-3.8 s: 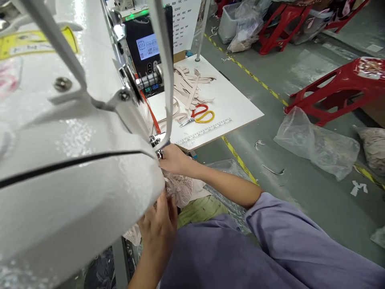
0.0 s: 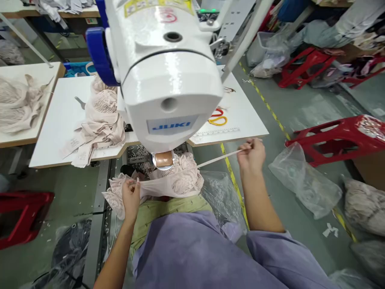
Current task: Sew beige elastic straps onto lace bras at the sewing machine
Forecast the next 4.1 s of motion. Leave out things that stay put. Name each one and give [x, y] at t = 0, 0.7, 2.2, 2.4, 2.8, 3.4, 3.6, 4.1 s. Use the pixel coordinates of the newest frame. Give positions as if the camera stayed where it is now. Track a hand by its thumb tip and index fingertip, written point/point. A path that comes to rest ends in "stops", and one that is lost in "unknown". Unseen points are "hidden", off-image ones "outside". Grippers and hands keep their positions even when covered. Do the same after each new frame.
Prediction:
beige lace bra: [178, 182] [182, 179] [175, 178] [179, 174] [179, 173] [177, 189] stops
left hand: [139, 182]/[136, 180] [170, 193]/[173, 188] [161, 189]/[161, 194] [162, 185]/[162, 189] [160, 186]/[162, 188] [164, 188]/[168, 185] stops
right hand: [250, 132]/[252, 143] [175, 194]/[175, 190] [168, 196]/[171, 203] [167, 193]/[169, 201] [171, 192]/[171, 200] [177, 177]/[174, 181] [177, 180]/[173, 185] [180, 185]/[176, 191]

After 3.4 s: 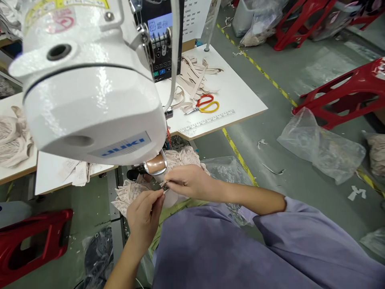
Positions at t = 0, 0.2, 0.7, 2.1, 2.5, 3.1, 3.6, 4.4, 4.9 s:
beige lace bra: [172, 195] [173, 196] [174, 197] [171, 180] [166, 182] [173, 179] [181, 171] [171, 172] [170, 170]
left hand: [160, 196]/[162, 193] [162, 197]/[165, 195] [161, 196]/[164, 196] [145, 178]/[155, 169] [145, 177]/[153, 168] [152, 176]/[156, 165] [155, 170]/[159, 160] [154, 171]/[158, 159] [148, 171]/[148, 162]
right hand: [169, 183]/[168, 187] [170, 186]/[168, 192] [174, 191]/[170, 198] [162, 162]/[171, 166] [163, 165]/[156, 164] [167, 160]/[158, 155] [162, 151]/[152, 149] [161, 154]/[150, 144] [164, 157]/[159, 143]

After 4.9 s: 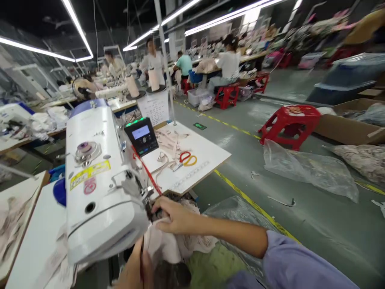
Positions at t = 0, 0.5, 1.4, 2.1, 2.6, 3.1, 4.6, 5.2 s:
beige lace bra: [168, 243] [189, 273] [179, 284] [181, 268] [190, 259] outside [165, 275] [172, 270]
red and yellow scissors: [185, 160] [185, 160] [185, 160] [185, 160] [186, 161] hidden [176, 282] [195, 232]
left hand: [146, 249]/[146, 237] [159, 268]/[168, 264] outside outside [159, 276]/[160, 281] [140, 288]/[150, 287] [146, 279]/[152, 288] [138, 281]/[136, 270]
right hand: [160, 228]/[153, 213] [168, 262]/[173, 264] outside outside [186, 165]/[183, 164] unknown

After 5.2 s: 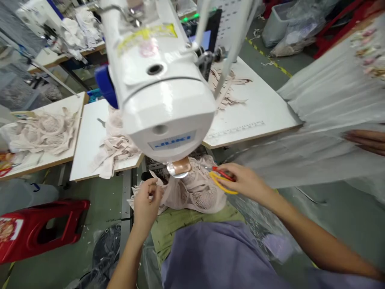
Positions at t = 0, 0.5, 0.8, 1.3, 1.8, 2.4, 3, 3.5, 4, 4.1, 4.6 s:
beige lace bra: [191, 193] [197, 205] [195, 205] [212, 193] [206, 172] [205, 172] [206, 172] [206, 173] [190, 182] [189, 184] [201, 185]
red and yellow scissors: [220, 177] [219, 130] [226, 124] stops
left hand: [162, 188]/[160, 182] [159, 193]/[163, 196] [183, 196]/[179, 203] [189, 180]/[187, 184] [181, 171]/[181, 165] [181, 171]/[179, 166] [178, 172]/[178, 168] [177, 176]/[178, 169] [76, 148]/[69, 147] [59, 145]/[51, 144] [150, 190]/[152, 187]
right hand: [222, 180]/[220, 173] [220, 131]/[219, 128] [201, 221]/[188, 194] [197, 162]/[199, 163] [185, 146]/[187, 146] [184, 145]/[188, 145] [183, 145]/[185, 146] [184, 144]/[185, 146] [185, 150]/[186, 152] [186, 151]/[188, 153] [193, 163]/[193, 167]

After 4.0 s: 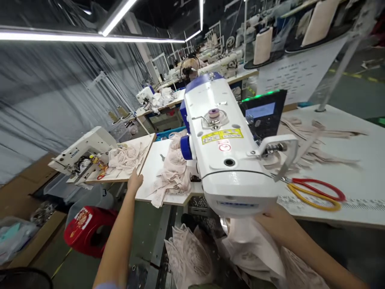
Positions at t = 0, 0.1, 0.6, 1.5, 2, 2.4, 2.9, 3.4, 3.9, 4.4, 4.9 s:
beige lace bra: [251, 250] [251, 252] [271, 264] outside outside outside outside outside outside outside outside
left hand: [145, 173]/[141, 171] [137, 168]/[133, 167] [197, 236]/[198, 233] [250, 269]/[248, 274] [240, 265]/[241, 262] unknown
right hand: [246, 206]/[246, 208] [247, 208]/[249, 211] [257, 226]/[257, 232] [269, 264]/[260, 259] [280, 286]/[267, 269] outside outside outside [311, 279]/[299, 270] [314, 269]/[314, 282] [322, 276]/[309, 274]

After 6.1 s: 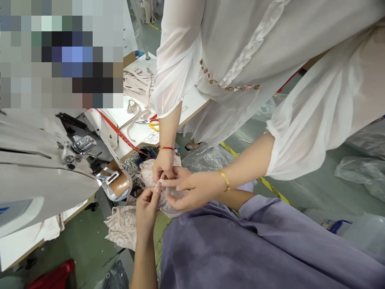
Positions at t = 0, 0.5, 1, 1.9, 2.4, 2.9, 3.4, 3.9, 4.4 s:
beige lace bra: [168, 201] [162, 182] [163, 168] [162, 168] [162, 168] [161, 169] [160, 169] [160, 171] [166, 165]
left hand: [159, 188]/[162, 193] [160, 188]/[160, 185] [150, 196]/[150, 194] [155, 198]/[155, 196] [157, 198]/[156, 197] [158, 199]/[158, 198] [161, 201]/[160, 200] [161, 201]/[161, 200] [163, 179]/[151, 167]
right hand: [172, 182]/[175, 185] [174, 180]/[169, 181] unknown

